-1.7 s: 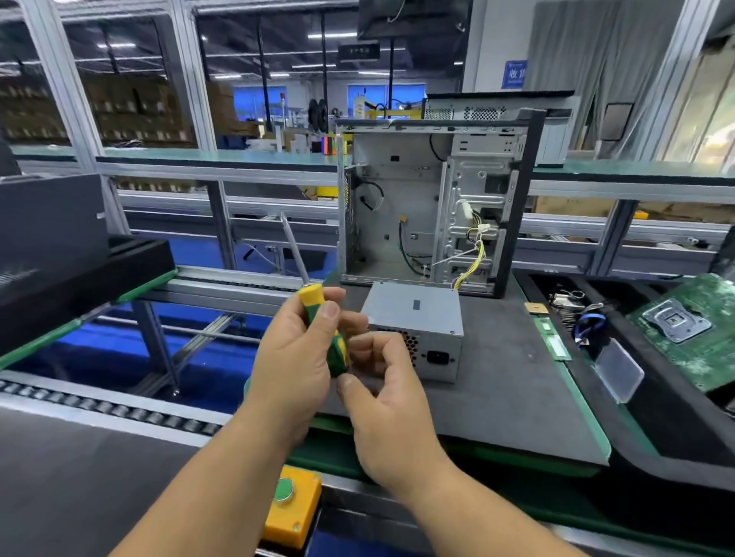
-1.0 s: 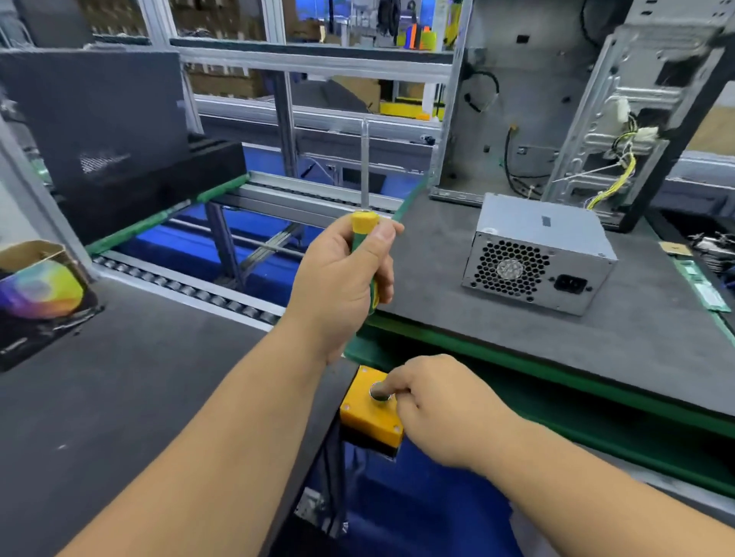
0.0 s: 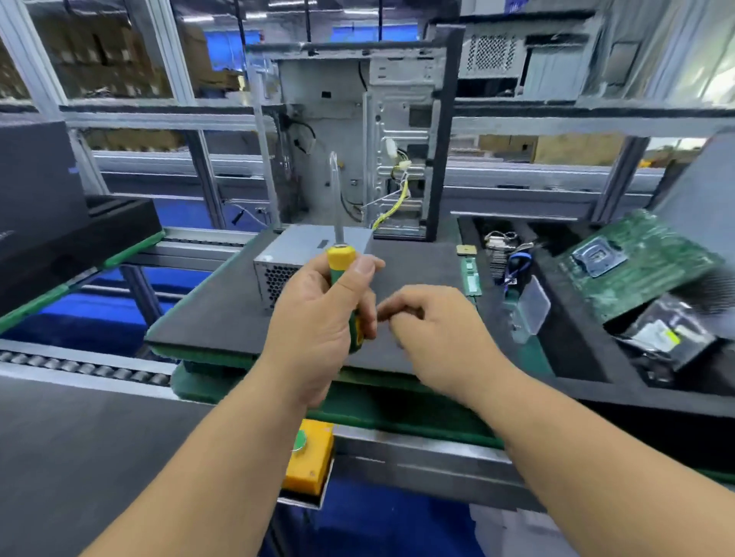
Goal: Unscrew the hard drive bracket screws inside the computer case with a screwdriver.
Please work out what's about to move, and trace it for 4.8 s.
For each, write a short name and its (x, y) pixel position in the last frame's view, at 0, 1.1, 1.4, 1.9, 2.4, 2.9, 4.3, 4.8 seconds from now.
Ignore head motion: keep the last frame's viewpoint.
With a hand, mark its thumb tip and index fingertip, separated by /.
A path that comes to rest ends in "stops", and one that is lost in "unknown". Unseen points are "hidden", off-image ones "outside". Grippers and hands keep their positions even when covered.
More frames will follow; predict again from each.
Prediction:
green and yellow screwdriver: (341, 258) (525, 212) (554, 207) (548, 210) (599, 182) (670, 107) (683, 119) (726, 107)
open silver computer case with rear fan: hidden (620, 224) (620, 224) (620, 224) (620, 224) (620, 224) (600, 225) (634, 258)
left hand: (364, 259)/(377, 268) (516, 199)/(562, 221) (558, 195)/(583, 222) (540, 214)/(584, 225) (599, 190)/(634, 198) (668, 112)/(685, 119) (704, 220)/(639, 231) (725, 263)/(675, 250)
right hand: (398, 321)/(373, 325) (546, 256)/(531, 237) (575, 249)/(565, 220) (591, 256)/(574, 240) (586, 242)/(608, 205) (639, 174)/(655, 147) (674, 158)/(690, 139) (722, 158)/(731, 135)

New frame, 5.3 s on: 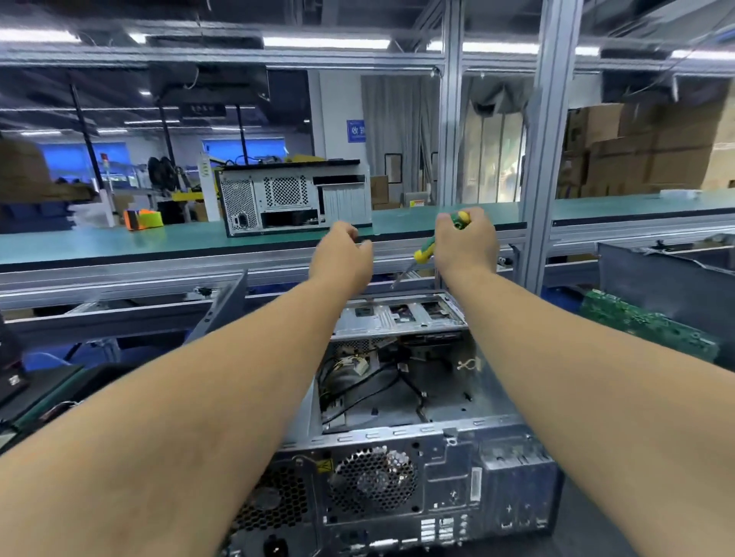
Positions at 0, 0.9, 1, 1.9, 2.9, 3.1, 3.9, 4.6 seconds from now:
green and yellow screwdriver: (424, 254) (392, 263) (392, 264) (391, 263) (388, 265) (390, 264) (390, 258) (389, 256)
left hand: (364, 245)/(358, 241) (394, 294)/(393, 300) (395, 295)/(393, 301) (395, 287)/(393, 298) (401, 286)/(389, 297) (395, 287)/(399, 295) (395, 290)/(392, 298) (401, 292)/(388, 299)
right hand: (445, 216)/(448, 225) (380, 233)/(391, 211) (380, 234)/(391, 213) (386, 235)/(388, 209) (377, 245)/(388, 214) (391, 245)/(392, 206) (375, 251)/(394, 207) (376, 258)/(393, 210)

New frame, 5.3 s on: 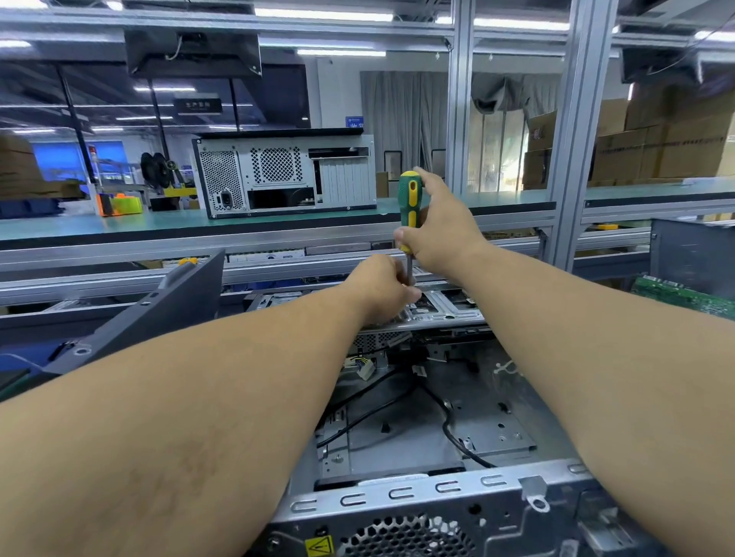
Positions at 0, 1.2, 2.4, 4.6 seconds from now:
green and yellow screwdriver: (409, 239) (482, 228) (478, 229) (474, 225)
left hand: (418, 288)/(410, 291) (408, 279)/(415, 283) (381, 266)/(403, 268) (458, 257)/(459, 260)
right hand: (396, 232)/(416, 168) (472, 228)/(494, 174) (464, 232)/(497, 156) (476, 210)/(461, 171)

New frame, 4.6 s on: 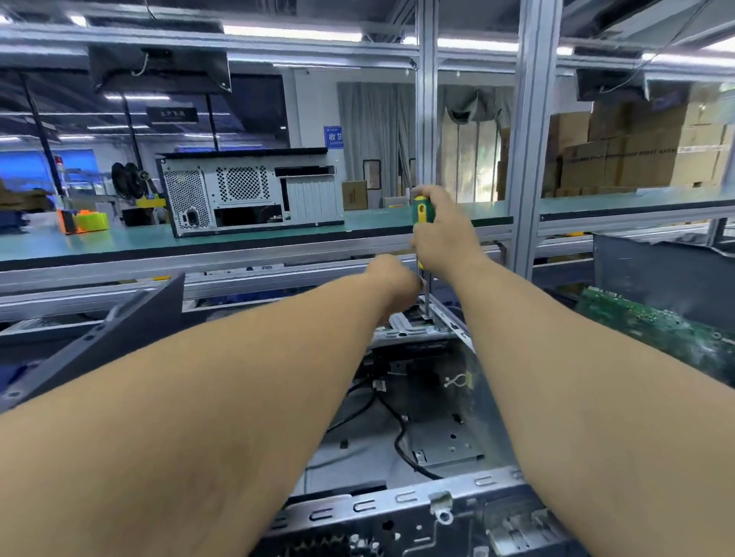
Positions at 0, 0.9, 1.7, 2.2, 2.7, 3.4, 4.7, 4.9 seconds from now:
green and yellow screwdriver: (423, 247) (422, 257) (416, 258) (416, 257) (420, 249) (418, 257) (419, 243) (420, 222)
left hand: (411, 276)/(410, 280) (430, 281)/(428, 296) (431, 283)/(424, 290) (429, 285)/(427, 293) (408, 305)/(420, 311) (419, 305)/(421, 312) (416, 305)/(403, 311) (367, 272)/(374, 282)
right hand: (424, 233)/(409, 196) (416, 228)/(418, 190) (398, 234)/(412, 189) (399, 242)/(417, 188) (416, 234)/(427, 181) (407, 239)/(418, 193) (416, 221)/(433, 175) (418, 205)/(447, 155)

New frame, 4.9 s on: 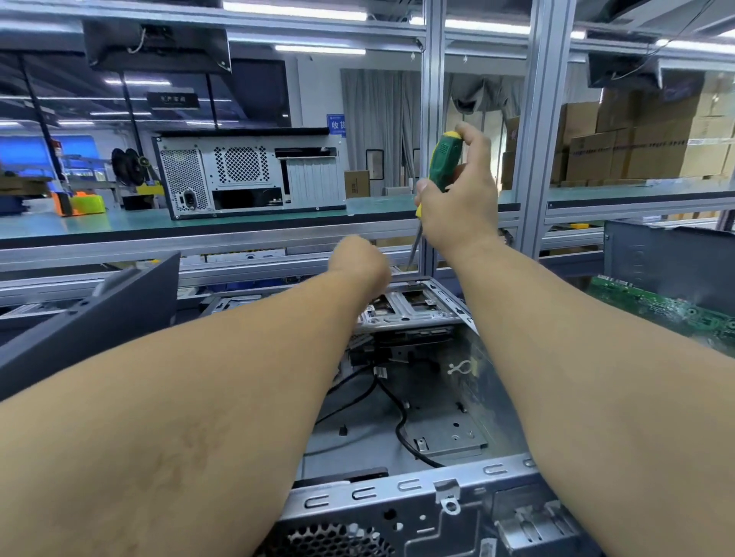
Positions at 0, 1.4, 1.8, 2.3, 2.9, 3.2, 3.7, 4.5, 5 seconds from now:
green and yellow screwdriver: (426, 201) (369, 248) stops
left hand: (370, 254)/(377, 264) (381, 290)/(374, 300) (383, 283)/(374, 298) (388, 282)/(366, 291) (392, 282)/(364, 288) (384, 286)/(366, 295) stops
right hand: (424, 182)/(457, 128) (342, 231)/(373, 180) (342, 221)/(364, 178) (350, 216)/(357, 176) (344, 213)/(357, 175) (358, 210)/(356, 168) (361, 210)/(361, 167) (343, 211)/(356, 172) (358, 210)/(361, 171)

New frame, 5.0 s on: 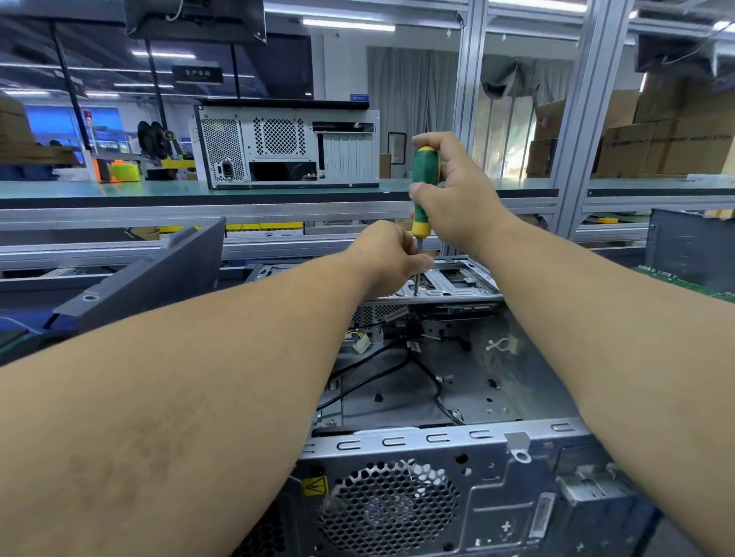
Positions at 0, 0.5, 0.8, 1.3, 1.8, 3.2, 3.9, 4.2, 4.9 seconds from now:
green and yellow screwdriver: (421, 222) (421, 222) (413, 223) (419, 214) (466, 208) (495, 225) stops
left hand: (431, 260)/(407, 269) (431, 261)/(406, 268) (437, 260)/(408, 262) (410, 288)/(416, 290) (424, 285)/(415, 290) (447, 232)/(434, 257) (482, 257)/(484, 260) (500, 247)/(483, 261) (498, 250)/(478, 265)
right hand: (411, 182)/(416, 143) (411, 187)/(419, 140) (398, 203)/(414, 142) (412, 191)/(424, 131) (461, 188)/(471, 133) (476, 172)/(503, 150) (464, 165)/(472, 151) (472, 160)/(482, 145) (473, 155)/(474, 147)

